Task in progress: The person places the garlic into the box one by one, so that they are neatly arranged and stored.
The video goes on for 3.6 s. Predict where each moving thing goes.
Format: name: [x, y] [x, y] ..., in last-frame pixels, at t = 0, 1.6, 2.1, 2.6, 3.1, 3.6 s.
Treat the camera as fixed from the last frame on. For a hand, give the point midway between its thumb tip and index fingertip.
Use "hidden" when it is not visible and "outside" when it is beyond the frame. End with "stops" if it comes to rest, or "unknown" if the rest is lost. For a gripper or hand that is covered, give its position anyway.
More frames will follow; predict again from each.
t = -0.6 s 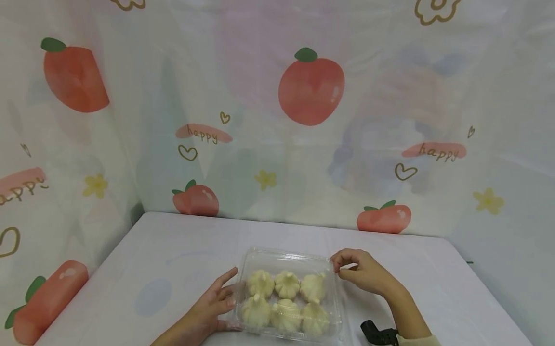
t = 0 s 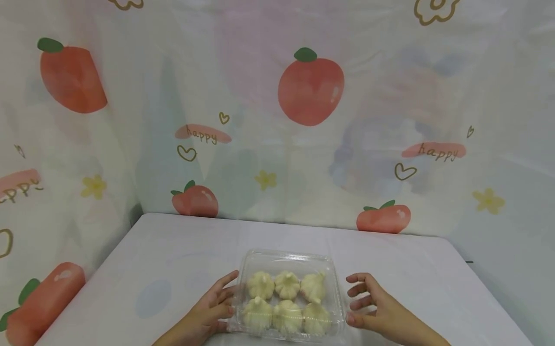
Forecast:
clear plastic clamshell box of garlic: [286, 298] hidden [285, 305] [287, 296] [296, 274] [298, 267]

